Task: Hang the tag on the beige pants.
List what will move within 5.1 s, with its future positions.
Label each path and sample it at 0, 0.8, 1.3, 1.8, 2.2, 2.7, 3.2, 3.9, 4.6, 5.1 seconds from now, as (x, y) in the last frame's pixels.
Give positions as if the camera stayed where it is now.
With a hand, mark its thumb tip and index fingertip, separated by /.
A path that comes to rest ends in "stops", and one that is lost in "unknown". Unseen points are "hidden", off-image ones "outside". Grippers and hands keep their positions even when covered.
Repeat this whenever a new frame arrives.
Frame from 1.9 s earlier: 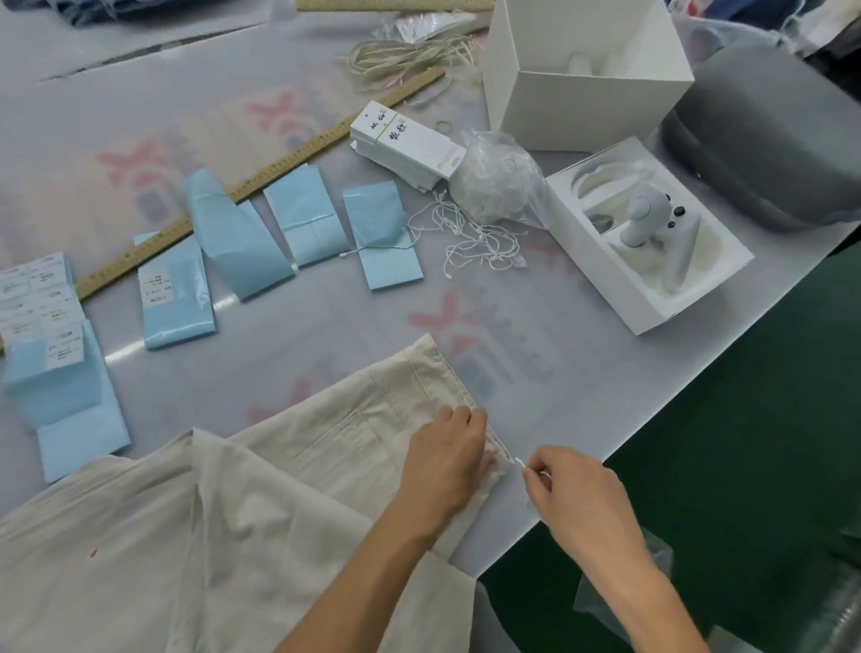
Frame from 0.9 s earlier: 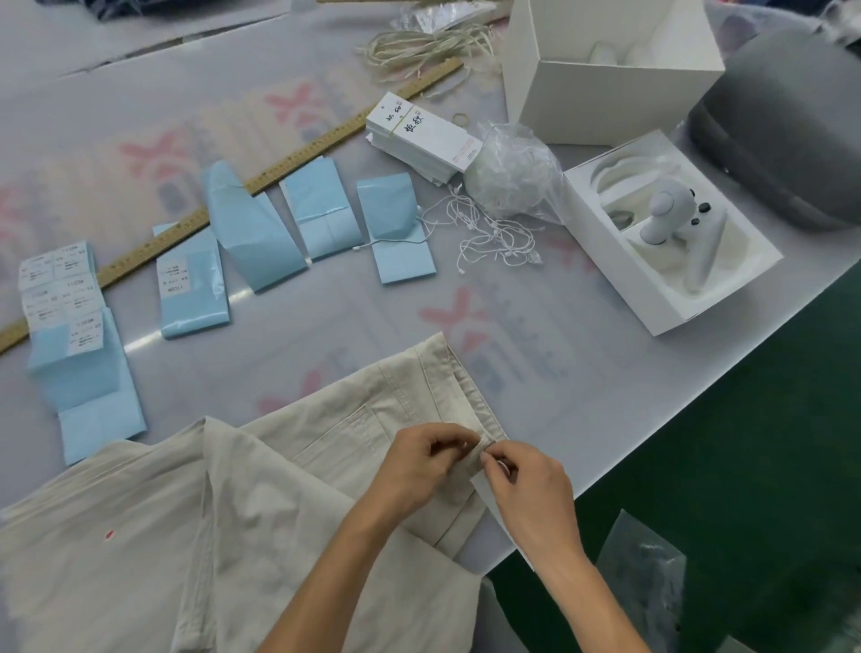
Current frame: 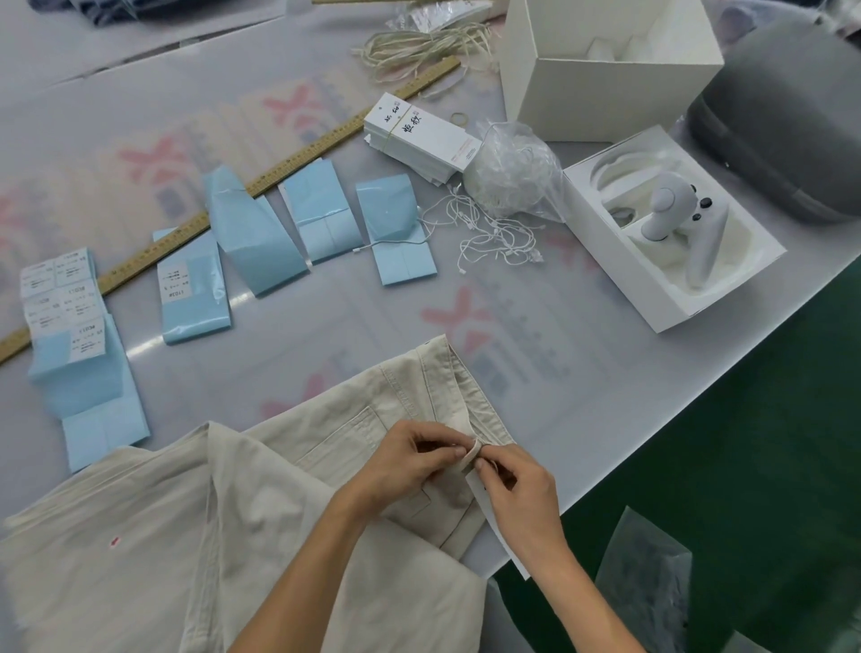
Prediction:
white hang tag with string: (500, 522) (483, 523) (489, 519) (489, 505) stops
left hand: (464, 447)/(476, 443) (457, 440)/(460, 444) (448, 430)/(453, 427) (475, 412)/(478, 410) (485, 418)/(488, 411) (487, 423)/(485, 415) (439, 414)/(447, 402) (434, 441)/(436, 437) (481, 432)/(489, 426) (500, 421)/(493, 415)
right hand: (476, 465)/(466, 454) (485, 464)/(490, 452) (529, 492)/(523, 492) (516, 443)/(509, 436) (500, 437)/(497, 424) (504, 433)/(499, 420) (502, 436)/(497, 426) (500, 440)/(493, 428) (494, 436)/(488, 425) (490, 431)/(482, 423)

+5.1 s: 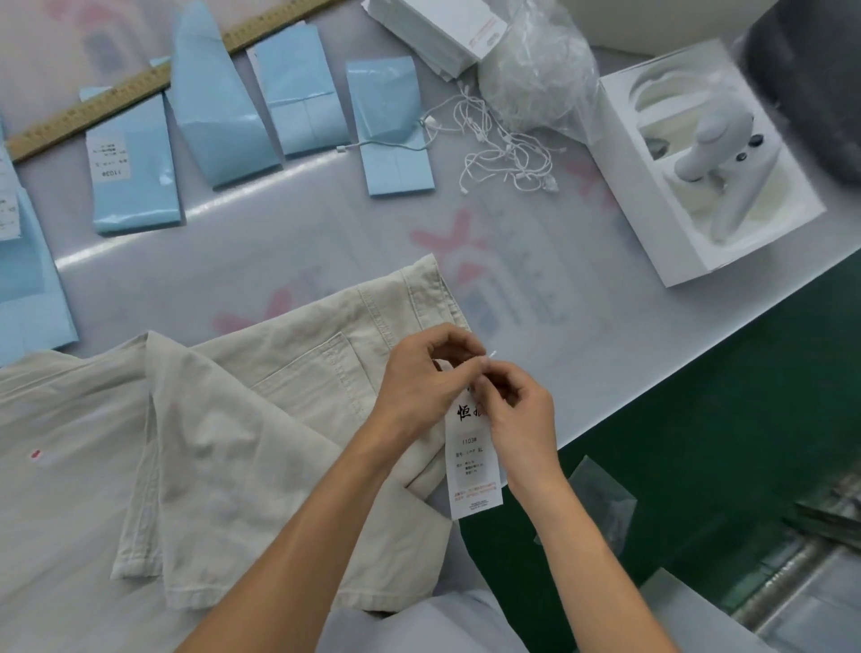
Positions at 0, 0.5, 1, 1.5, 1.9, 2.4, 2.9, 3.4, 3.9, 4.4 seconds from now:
light beige pants: (222, 451) (222, 451) (222, 451) (222, 451) (222, 451) (222, 451) (222, 451) (222, 451) (222, 451) (218, 476)
left hand: (489, 363)/(482, 356) (473, 364)/(480, 358) (470, 372)/(473, 370) (467, 371)/(471, 374) (466, 373)/(471, 375) (463, 370)/(468, 372) (461, 372)/(466, 374) (463, 374)/(468, 374) (461, 376)/(449, 361) (246, 414)/(172, 387)
right hand: (476, 373)/(468, 363) (488, 377)/(488, 367) (495, 380)/(493, 371) (485, 377)/(484, 367) (480, 377)/(480, 369) (482, 377)/(480, 368) (478, 377)/(477, 368) (475, 377)/(477, 366) (467, 377)/(476, 366) (486, 393)/(497, 366)

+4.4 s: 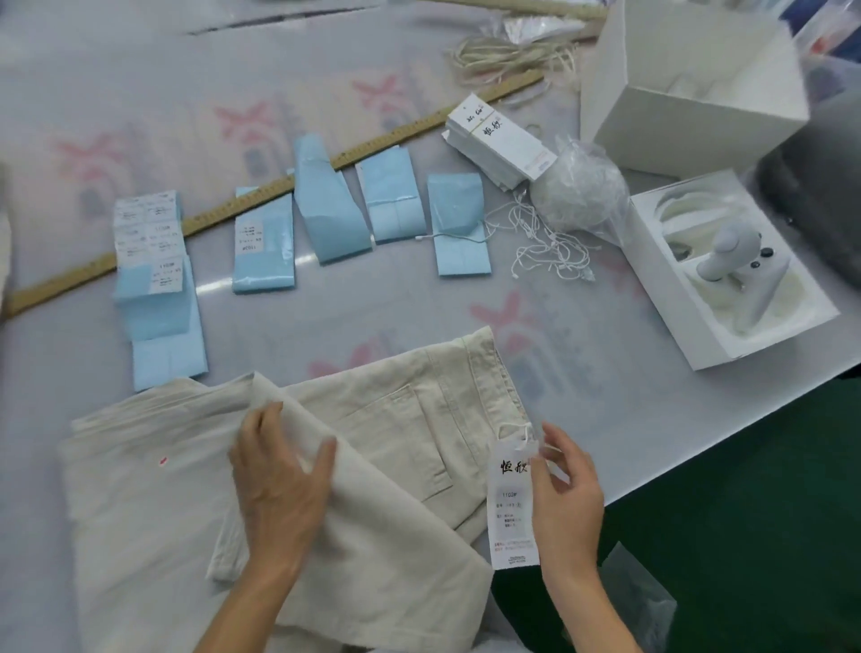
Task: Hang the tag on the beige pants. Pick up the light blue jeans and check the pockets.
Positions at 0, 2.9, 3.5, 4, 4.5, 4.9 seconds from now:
light beige pants: (296, 498) hidden hidden hidden (289, 518) (289, 518)
cream pants with rivets: hidden hidden outside outside (284, 476) (277, 494)

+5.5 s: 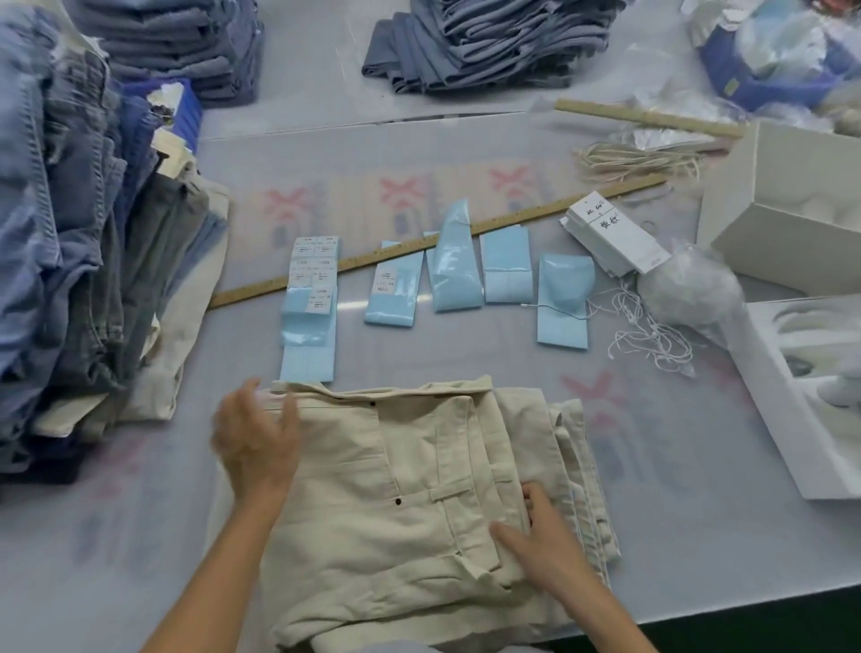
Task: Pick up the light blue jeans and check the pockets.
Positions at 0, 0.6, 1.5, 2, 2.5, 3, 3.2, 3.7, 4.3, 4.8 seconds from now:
cream pants with rivets: (393, 514) (386, 523) (381, 527) (389, 526) (389, 528) (398, 522) (393, 520) stops
left hand: (293, 398)/(264, 391) (307, 473)/(279, 468) (457, 452)/(440, 451) (453, 478)/(458, 463) (473, 509)/(452, 490) (378, 533)/(379, 517) (388, 517)/(395, 502) (357, 511)/(367, 509) (341, 489)/(359, 500) (370, 451)/(371, 491)
right hand: (489, 522)/(506, 499) (480, 516)/(493, 488) (445, 531)/(426, 490) (489, 523)/(499, 494) (486, 521)/(504, 493) (474, 514)/(478, 515) (471, 496)/(482, 518) (456, 490)/(460, 482) (457, 500)/(442, 502) (421, 453)/(409, 423)

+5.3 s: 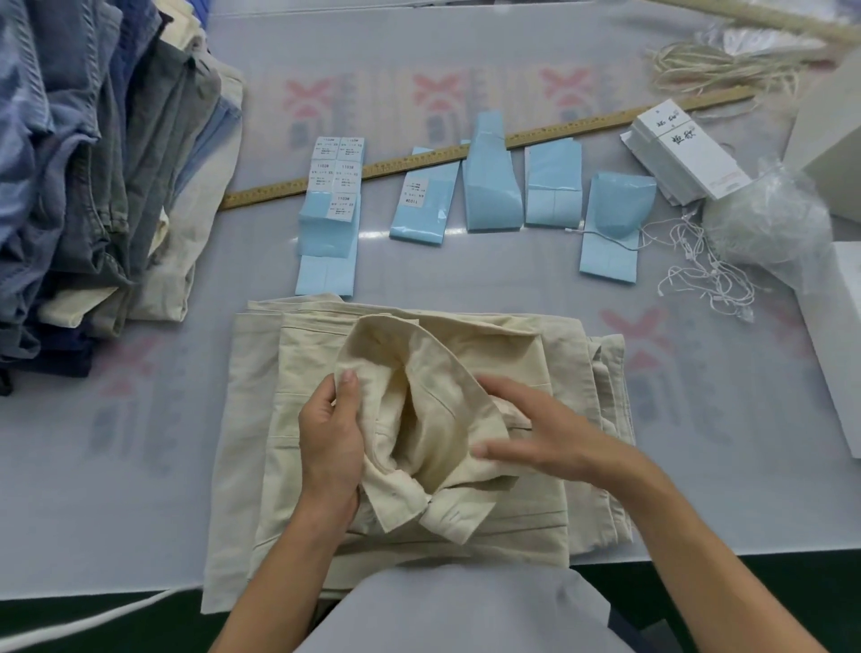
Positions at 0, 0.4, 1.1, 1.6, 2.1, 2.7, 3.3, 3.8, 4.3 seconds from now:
left hand: (350, 367)/(363, 401) (341, 386)/(318, 371) (432, 518)/(434, 521) (473, 500)/(454, 478) (473, 503)/(444, 503) (462, 469)/(458, 482) (419, 427)/(429, 440) (393, 413)/(394, 410) (388, 387)/(370, 380)
right hand: (466, 447)/(454, 380) (483, 432)/(488, 453) (460, 363)/(454, 388) (471, 376)/(445, 383) (488, 409)/(468, 392) (497, 381)/(488, 369) (465, 463)/(458, 438) (480, 459)/(483, 423) (509, 432)/(496, 383)

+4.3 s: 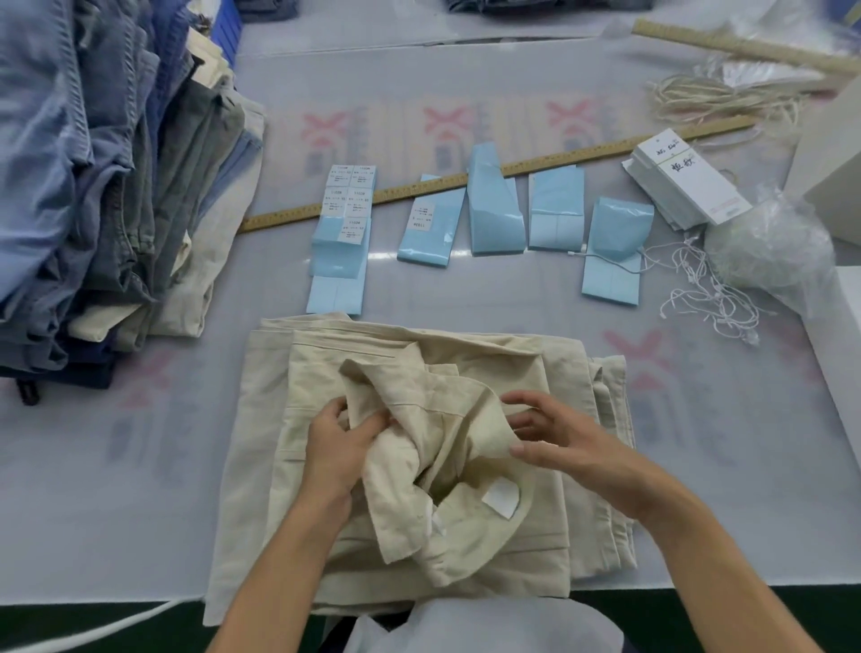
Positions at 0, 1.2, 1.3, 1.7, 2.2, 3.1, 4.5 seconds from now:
cream pants with rivets: (420, 464) (420, 470) (420, 469) (422, 462) (420, 462) (402, 462) (413, 468)
left hand: (390, 404)/(374, 397) (414, 371)/(422, 354) (409, 374)/(423, 353) (396, 357)/(407, 348) (318, 320)/(326, 313) (480, 459)/(480, 432) (491, 399)/(491, 360)
right hand: (506, 449)/(495, 402) (513, 459)/(515, 413) (507, 476)/(506, 430) (483, 498)/(498, 418) (467, 471)/(470, 402) (531, 593)/(542, 552) (498, 537)/(487, 484)

